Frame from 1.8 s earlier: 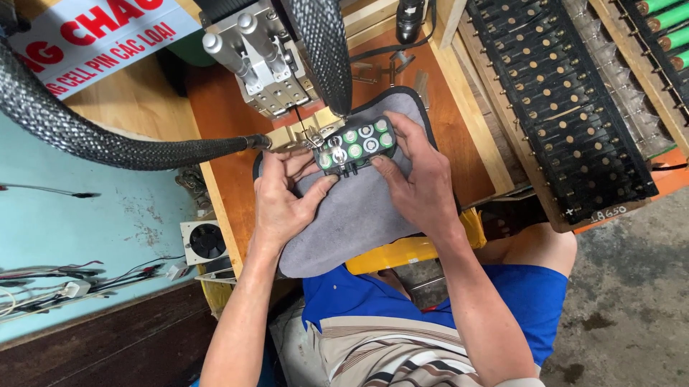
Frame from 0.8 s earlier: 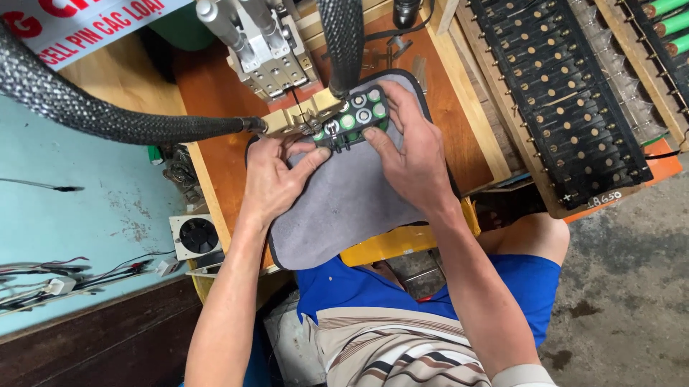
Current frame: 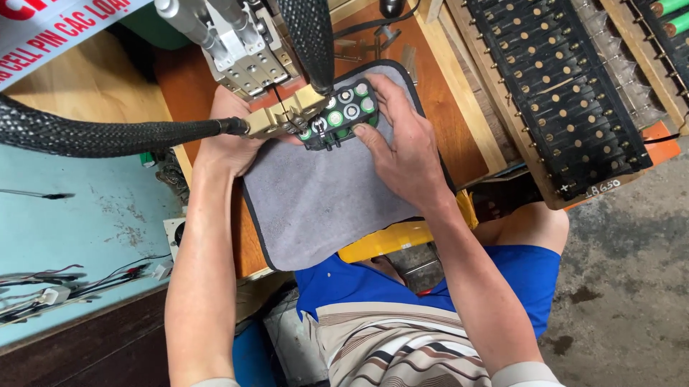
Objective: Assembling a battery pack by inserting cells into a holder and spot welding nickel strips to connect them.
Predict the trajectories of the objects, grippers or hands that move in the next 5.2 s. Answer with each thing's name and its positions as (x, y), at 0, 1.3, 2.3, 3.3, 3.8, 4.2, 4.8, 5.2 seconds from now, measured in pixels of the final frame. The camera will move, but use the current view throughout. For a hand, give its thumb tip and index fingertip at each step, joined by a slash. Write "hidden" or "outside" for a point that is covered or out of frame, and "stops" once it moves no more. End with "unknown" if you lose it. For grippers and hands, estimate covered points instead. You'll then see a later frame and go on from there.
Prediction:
battery pack of green cells in a black holder: (339, 116) (334, 117) (336, 114) (334, 115) (335, 122) (329, 128) (323, 130) (322, 131)
left hand: (307, 120)/(299, 87) (305, 119)/(295, 115) (307, 124)/(291, 114) (306, 118)/(301, 103) (292, 124)/(296, 111) (324, 163)/(297, 137) (318, 162)/(294, 147) (317, 161)/(291, 155)
right hand: (361, 124)/(367, 76) (349, 126)/(358, 80) (352, 126)/(361, 81) (351, 126)/(359, 80) (357, 131)/(365, 81) (350, 142)/(357, 93) (346, 143)/(353, 96) (343, 144)/(351, 99)

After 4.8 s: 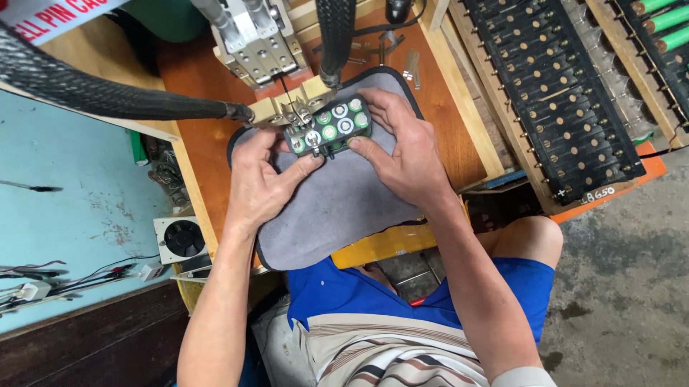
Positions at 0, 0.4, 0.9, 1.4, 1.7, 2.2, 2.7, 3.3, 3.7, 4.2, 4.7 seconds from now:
left hand: (321, 158)/(297, 142) (320, 156)/(294, 149) (319, 156)/(299, 138) (319, 156)/(299, 138) (320, 156)/(298, 142) (320, 157)/(299, 139) (320, 156)/(300, 141) (319, 153)/(291, 154) (314, 144)/(292, 148) (312, 142)/(291, 147) (317, 150)/(287, 153)
right hand: (351, 139)/(360, 92) (348, 139)/(358, 95) (346, 139)/(359, 93) (346, 140)/(359, 94) (346, 141)/(359, 94) (347, 140)/(359, 93) (347, 139)/(359, 94) (346, 134)/(357, 90) stops

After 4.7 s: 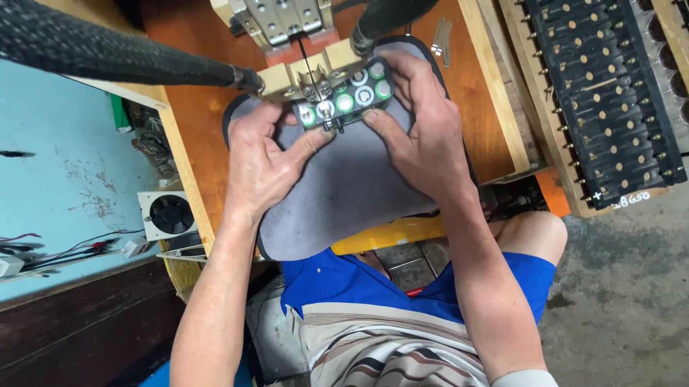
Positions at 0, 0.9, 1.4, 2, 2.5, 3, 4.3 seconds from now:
left hand: (329, 131)/(295, 132) (324, 120)/(304, 117) (323, 119)/(306, 116) (323, 118)/(301, 122) (324, 119)/(304, 118) (322, 119)/(303, 120) (335, 131)/(313, 118)

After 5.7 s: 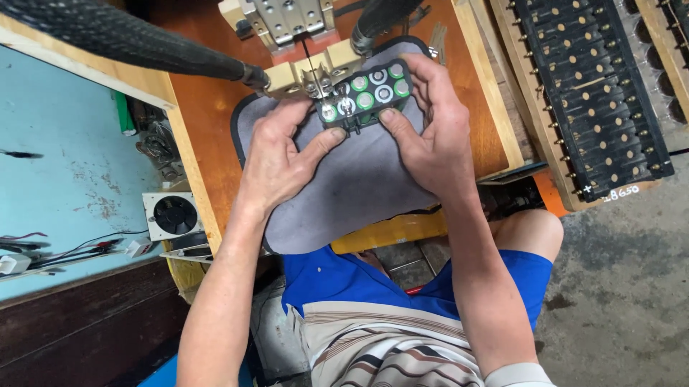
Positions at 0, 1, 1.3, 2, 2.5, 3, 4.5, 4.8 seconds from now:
battery pack of green cells in a black holder: (363, 96) (364, 96) (364, 97) (365, 96) (361, 85) stops
left hand: (342, 129)/(329, 108) (343, 131)/(330, 114) (342, 131)/(329, 115) (342, 131)/(331, 110) (337, 122)/(321, 117) (333, 117)/(320, 109) (332, 115)/(310, 126) (332, 116)/(312, 124)
right hand: (382, 110)/(401, 59) (385, 111)/(405, 61) (385, 111)/(405, 59) (385, 111)/(405, 60) (383, 101)/(401, 49) (381, 95)/(399, 44) stops

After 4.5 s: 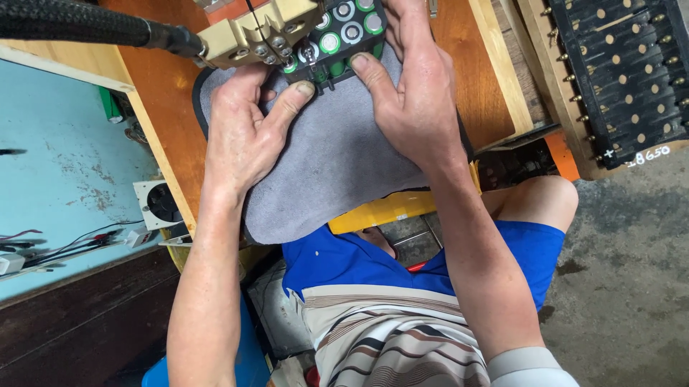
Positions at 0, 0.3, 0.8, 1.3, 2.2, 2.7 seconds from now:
battery pack of green cells in a black holder: (332, 41) (331, 40) (331, 39) (336, 81) (330, 118) (324, 129)
gray cloth with black edging: (325, 120) (325, 120) (325, 120) (324, 140) (326, 153) (317, 155)
left hand: (304, 86)/(280, 100) (304, 86)/(282, 98) (304, 85)/(282, 99) (313, 127)/(306, 82) (308, 156)/(292, 98) (322, 163)/(293, 98)
right hand: (354, 53)/outside (356, 55)/outside (358, 57)/outside (368, 104)/(383, 40) (368, 134)/(369, 75) (373, 146)/(369, 86)

